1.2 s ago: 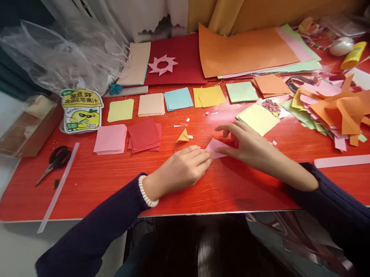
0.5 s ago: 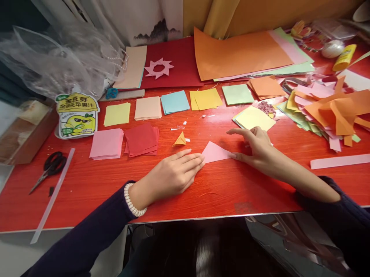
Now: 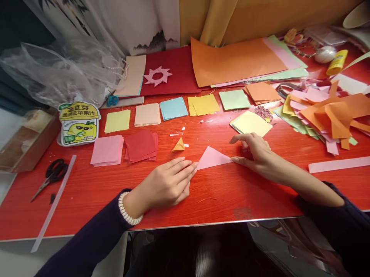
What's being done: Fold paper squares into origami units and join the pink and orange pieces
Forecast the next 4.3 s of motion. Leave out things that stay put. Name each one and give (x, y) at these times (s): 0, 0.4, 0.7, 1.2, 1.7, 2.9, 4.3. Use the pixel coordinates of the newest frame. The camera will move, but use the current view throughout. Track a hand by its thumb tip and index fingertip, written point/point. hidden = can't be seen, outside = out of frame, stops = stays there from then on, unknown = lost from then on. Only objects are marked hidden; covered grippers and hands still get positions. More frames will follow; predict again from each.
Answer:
pink origami paper square: (212, 158) (219, 152) (219, 160) (215, 163) (212, 159) (211, 153) (211, 154)
left hand: (188, 183)/(199, 172) (212, 165)/(209, 146) (214, 159)/(222, 147) (203, 167)/(208, 165) (205, 171)/(204, 167) (203, 166)/(210, 156) (214, 176)/(210, 160)
right hand: (233, 156)/(230, 144) (233, 156)/(229, 149) (236, 163)/(226, 163) (234, 169)/(213, 164) (230, 170)/(218, 168) (222, 151)/(218, 150) (227, 178)/(215, 159)

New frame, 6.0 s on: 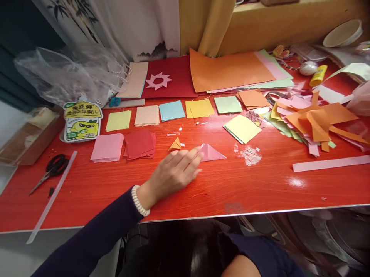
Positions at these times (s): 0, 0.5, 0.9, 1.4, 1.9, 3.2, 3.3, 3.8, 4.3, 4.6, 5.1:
pink origami paper square: (209, 154) (216, 162) (211, 164) (198, 154) (195, 154) (193, 152) (193, 152) (193, 153) (195, 155) stops
left hand: (196, 171)/(202, 153) (206, 165)/(210, 166) (214, 186)/(205, 167) (203, 174)/(199, 161) (190, 175)/(191, 165) (188, 177)/(196, 165) (188, 177)/(196, 165) (193, 176)/(198, 165) (191, 182)/(196, 169) (193, 178)/(196, 167) (192, 169)/(191, 168)

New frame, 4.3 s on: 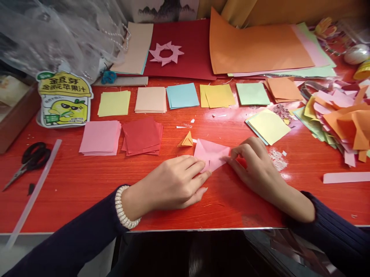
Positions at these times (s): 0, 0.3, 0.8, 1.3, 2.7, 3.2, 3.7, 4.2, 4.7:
left hand: (206, 189)/(211, 172) (209, 184)/(212, 171) (207, 173)/(205, 171) (209, 172)/(205, 170) (211, 163)/(204, 167) (209, 161)/(203, 166) (208, 161)/(202, 166) (209, 162)/(204, 160) (202, 177)/(210, 172)
right hand: (229, 159)/(231, 159) (228, 179)/(219, 171) (226, 175)/(219, 169) (222, 168)/(219, 168) (227, 164)/(222, 154) (223, 166)/(219, 154) (223, 166)/(218, 154) (223, 165)/(217, 154) (225, 162)/(220, 158)

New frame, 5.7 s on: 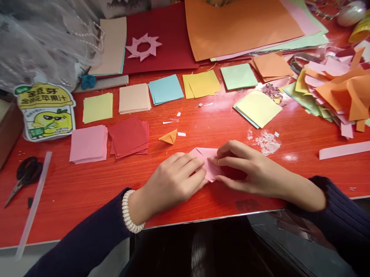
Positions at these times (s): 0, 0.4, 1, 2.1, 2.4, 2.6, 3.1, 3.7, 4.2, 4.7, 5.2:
left hand: (204, 179)/(205, 173) (207, 168)/(208, 169) (203, 166)/(205, 166) (201, 176)/(207, 165) (199, 187)/(199, 171) (201, 189)/(200, 174) (201, 170)/(202, 169) (199, 171)/(197, 173) (200, 169)/(197, 170) (200, 169)/(197, 170) (197, 170)/(196, 168)
right hand: (221, 176)/(214, 168) (220, 173)/(211, 169) (218, 171)/(211, 168) (223, 162)/(214, 159) (223, 167)/(215, 166) (216, 180)/(210, 161) (214, 168)/(210, 162) (212, 172)/(207, 162) (212, 169)/(206, 163) (216, 170)/(205, 162) (212, 172)/(205, 161)

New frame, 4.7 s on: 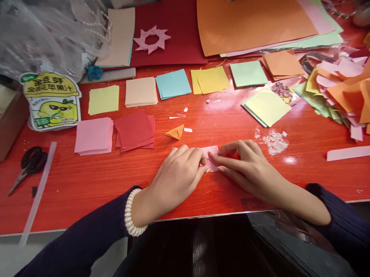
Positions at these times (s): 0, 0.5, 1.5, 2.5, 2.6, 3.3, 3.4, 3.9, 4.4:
left hand: (205, 165)/(203, 166) (203, 166)/(202, 164) (187, 176)/(201, 175) (195, 178)/(200, 168) (196, 183)/(199, 170) (194, 175)/(202, 169) (194, 173)/(201, 167) (201, 157)/(203, 154) (203, 155)/(206, 146)
right hand: (222, 166)/(211, 158) (218, 168)/(210, 157) (221, 163)/(211, 158) (218, 186)/(212, 168) (216, 173)/(212, 168) (212, 178)/(211, 172) (212, 179)/(211, 172) (216, 161)/(215, 163) (213, 160)/(218, 164)

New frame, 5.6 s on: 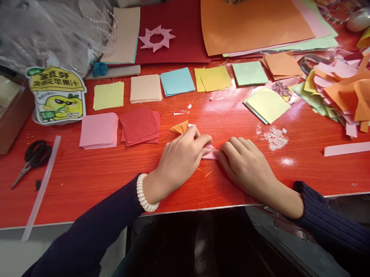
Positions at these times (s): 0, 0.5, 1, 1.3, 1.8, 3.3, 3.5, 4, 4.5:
pink origami paper square: (210, 153) (210, 152) (212, 152) (213, 153) (209, 152) (210, 145) (211, 145) (212, 141) (212, 142)
left hand: (209, 148)/(208, 145) (210, 150)/(203, 148) (200, 157)/(210, 151) (198, 160)/(210, 152) (188, 170)/(198, 154) (210, 142)/(213, 137) (210, 141)/(212, 142) (208, 149)/(212, 144) (205, 149)/(209, 142)
right hand: (219, 152)/(225, 158) (218, 152)/(225, 158) (218, 152)/(223, 157) (221, 166)/(220, 154) (227, 174)/(215, 161) (216, 141)/(217, 140) (219, 141)/(220, 144) (225, 145)/(213, 143) (225, 145)/(216, 145)

